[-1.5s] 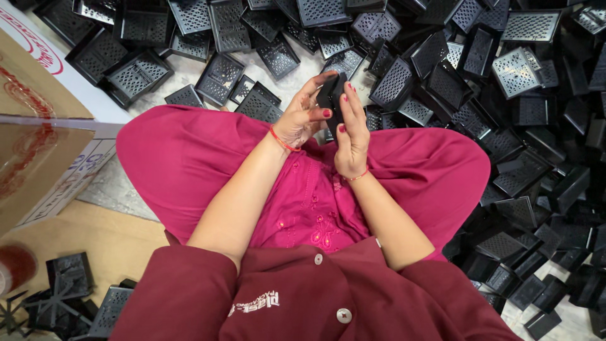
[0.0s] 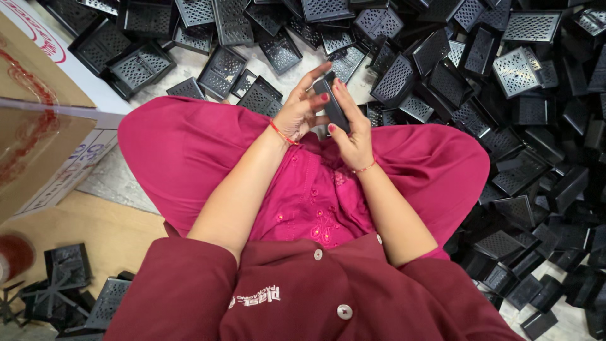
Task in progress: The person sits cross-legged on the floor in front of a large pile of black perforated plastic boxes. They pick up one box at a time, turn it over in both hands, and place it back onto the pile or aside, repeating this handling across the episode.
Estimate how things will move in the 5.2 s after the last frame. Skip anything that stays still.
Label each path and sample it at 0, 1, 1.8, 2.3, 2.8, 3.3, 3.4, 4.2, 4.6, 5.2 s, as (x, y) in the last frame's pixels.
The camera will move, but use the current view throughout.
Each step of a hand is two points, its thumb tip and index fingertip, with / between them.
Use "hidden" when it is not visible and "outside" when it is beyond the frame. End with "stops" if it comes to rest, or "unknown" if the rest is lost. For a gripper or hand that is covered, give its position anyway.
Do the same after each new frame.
black perforated plastic box: hidden hidden hidden hidden (379, 19) (306, 29) (295, 56) (323, 91) (323, 104) (326, 103)
black perforated plastic lid: hidden hidden hidden hidden (419, 34) (378, 44) (363, 42) (341, 101) (334, 102) (334, 103)
left hand: (327, 96)/(328, 65) (295, 64)/(299, 71) (38, 91)/(10, 75) (261, 46)/(259, 21) (372, 41)/(389, 22) (319, 47)/(308, 8) (290, 34)/(304, 46) (325, 104)/(322, 59) (328, 107)/(328, 67) (329, 109)/(329, 68)
right hand: (332, 124)/(337, 89) (343, 99)/(343, 86) (396, 41)/(417, 11) (400, 40)/(448, 28) (402, 47)/(425, 29) (381, 38)/(378, 36) (376, 47)/(372, 34) (334, 124)/(344, 87) (340, 116)/(341, 87) (323, 136)/(338, 80)

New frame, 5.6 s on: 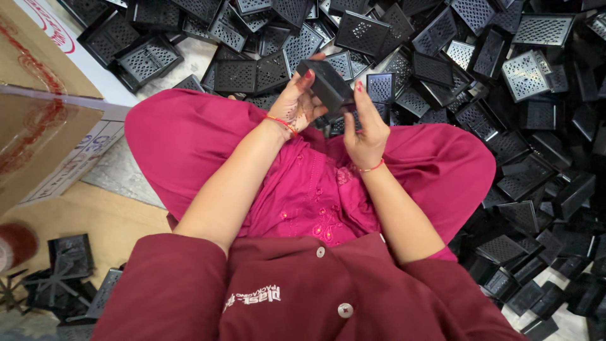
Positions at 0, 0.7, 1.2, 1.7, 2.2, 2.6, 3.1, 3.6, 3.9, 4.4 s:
black perforated plastic lid: (380, 87) (380, 87) (380, 87) (380, 79) (405, 76) (394, 85) (342, 103) (345, 106) (345, 108) (344, 102)
black perforated plastic box: hidden hidden (328, 83) (328, 83) (329, 84) (317, 72) (328, 94) (337, 99) (338, 103) (337, 104)
left hand: (307, 71)/(319, 56) (309, 63)/(313, 62) (27, 52)/(10, 36) (62, 85)/(35, 55) (326, 103)/(332, 91) (306, 75)/(313, 55) (334, 91)/(321, 63) (340, 108)/(345, 67) (340, 112)/(346, 73) (330, 97)/(335, 69)
right hand: (345, 112)/(356, 85) (342, 104)/(348, 87) (404, 77)/(410, 68) (362, 98)/(369, 86) (425, 66)/(402, 45) (414, 69)/(397, 40) (345, 101)/(349, 72) (350, 116)/(350, 91) (350, 118)/(349, 93) (337, 134)/(355, 88)

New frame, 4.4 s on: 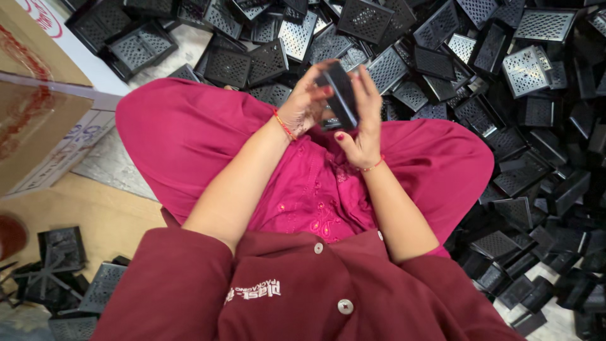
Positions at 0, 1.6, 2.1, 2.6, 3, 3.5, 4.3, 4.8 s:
black perforated plastic box: hidden (337, 96) (337, 78) (293, 58) (337, 87) (333, 94) stops
black perforated plastic lid: hidden hidden hidden (307, 92) (351, 72) (342, 94) (340, 98) (340, 99)
right hand: (335, 127)/(355, 80) (349, 97)/(355, 75) (345, 72)/(346, 71) (307, 81)/(312, 79) (363, 90)/(365, 72) (344, 108)/(346, 75) (346, 116)/(347, 85) (344, 118)/(344, 87)

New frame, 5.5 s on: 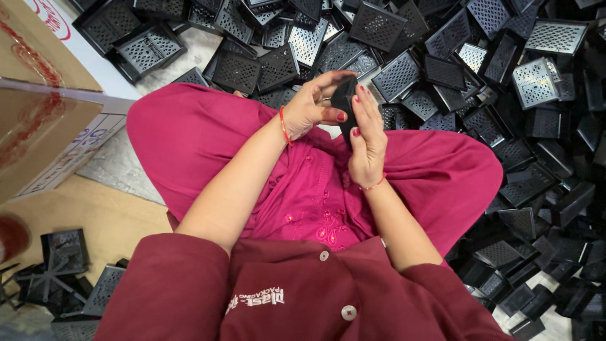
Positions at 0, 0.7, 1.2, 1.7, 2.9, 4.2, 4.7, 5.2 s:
black perforated plastic box: (344, 106) (337, 90) (336, 85) hidden hidden hidden hidden hidden
black perforated plastic lid: (350, 104) (344, 87) (341, 79) hidden hidden hidden hidden hidden
black perforated plastic lid: (397, 77) (397, 77) (397, 77) (404, 56) (426, 99) (366, 105) (365, 110) (365, 111)
black perforated plastic box: hidden hidden hidden hidden (336, 58) (327, 89) (345, 106) (347, 110)
left hand: (343, 118)/(353, 75) (327, 77)/(333, 57) (330, 65)/(325, 65) unknown
right hand: (356, 129)/(353, 98) (347, 123)/(362, 92) (347, 107)/(351, 89) (356, 73)/(383, 35) (459, 82)/(427, 70) (354, 105)/(363, 65) (362, 109)/(373, 73) (356, 115)/(364, 85)

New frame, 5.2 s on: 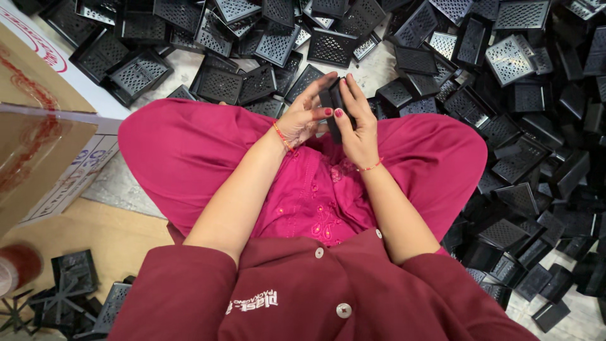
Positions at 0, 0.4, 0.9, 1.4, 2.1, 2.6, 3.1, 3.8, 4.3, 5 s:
black perforated plastic lid: (341, 104) (348, 105) (339, 106) (327, 86) (325, 82) (135, 55) hidden hidden hidden hidden
black perforated plastic box: (330, 109) (334, 107) (332, 106) (323, 92) (321, 87) (131, 57) hidden hidden hidden hidden
black perforated plastic box: (305, 82) (305, 82) (305, 82) (305, 82) (305, 82) (305, 82) (305, 82) (311, 78) (296, 52) (309, 106)
left hand: (329, 113)/(333, 75) (331, 117)/(335, 76) (330, 115)/(332, 79) (310, 85)/(313, 62) (297, 73)/(308, 60) (144, 46)/(138, 43) unknown
right hand: (339, 113)/(342, 84) (346, 114)/(346, 86) (342, 116)/(340, 91) (335, 116)/(347, 85) (342, 111)/(349, 90) (357, 82)/(357, 72) (321, 118)/(324, 101) (326, 112)/(351, 73) (343, 84)/(343, 78) (338, 83)/(331, 84)

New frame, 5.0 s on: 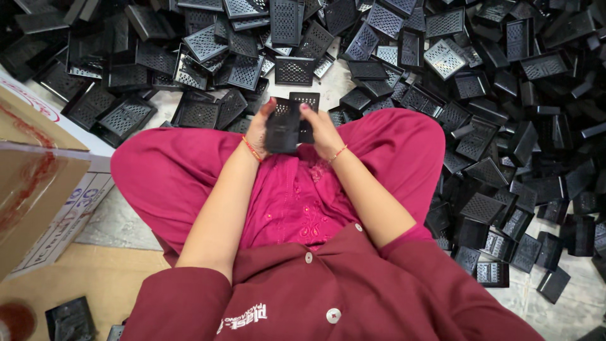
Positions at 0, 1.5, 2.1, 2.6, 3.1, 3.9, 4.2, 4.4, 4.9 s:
black perforated plastic lid: (305, 112) (298, 120) (289, 115) hidden hidden hidden hidden hidden hidden
black perforated plastic box: (282, 126) (291, 117) (286, 120) hidden hidden hidden hidden hidden hidden
black perforated plastic box: (294, 71) (294, 71) (294, 71) (294, 71) (294, 71) (304, 81) (276, 85) (293, 97) (293, 120)
black perforated plastic lid: (313, 42) (313, 42) (313, 42) (313, 42) (313, 42) (351, 45) (315, 61) (301, 95) (302, 112)
left hand: (268, 99)/(293, 105) (296, 130)/(291, 104) (271, 103)/(267, 107) (119, 103)/(83, 102) unknown
right hand: (305, 104)/(301, 107) (302, 125)/(294, 104) (302, 125)/(304, 110) (308, 78)/(314, 61) (319, 49)/(342, 40) (353, 51)/(349, 33) (321, 73)/(316, 39) (303, 94)/(300, 69) (304, 121)/(302, 95)

